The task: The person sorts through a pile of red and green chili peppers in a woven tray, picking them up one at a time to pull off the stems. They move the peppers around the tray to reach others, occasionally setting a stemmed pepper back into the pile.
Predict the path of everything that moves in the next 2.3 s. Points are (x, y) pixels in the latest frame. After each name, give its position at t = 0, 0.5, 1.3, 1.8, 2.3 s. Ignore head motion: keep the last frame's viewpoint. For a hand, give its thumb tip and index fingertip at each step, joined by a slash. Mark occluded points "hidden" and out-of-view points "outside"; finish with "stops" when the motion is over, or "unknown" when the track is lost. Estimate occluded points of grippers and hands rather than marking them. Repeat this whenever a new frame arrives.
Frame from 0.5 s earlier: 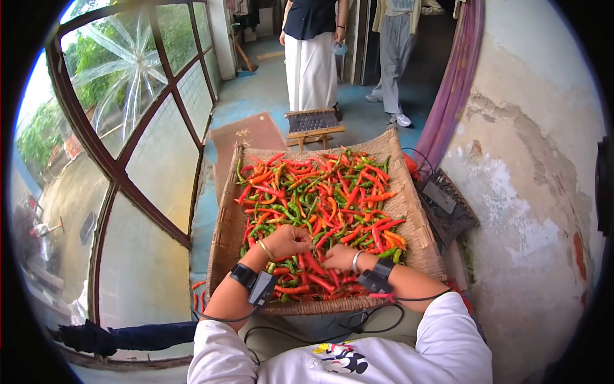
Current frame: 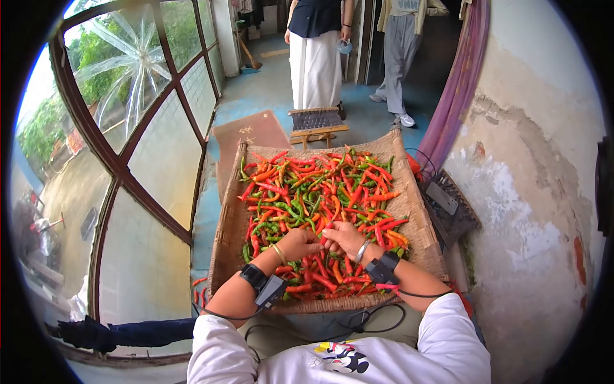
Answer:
red chili pepper: (324, 238) (329, 185) hidden hidden hidden
left hand: (322, 248)/(317, 247) (309, 219)/(311, 222) (316, 262)/(316, 255) (322, 262)/(322, 256) (328, 259)/(329, 249)
right hand: (324, 228)/(325, 236) (343, 180)/(336, 189) (346, 264)/(344, 254) (341, 258)/(342, 257) (338, 256)/(339, 251)

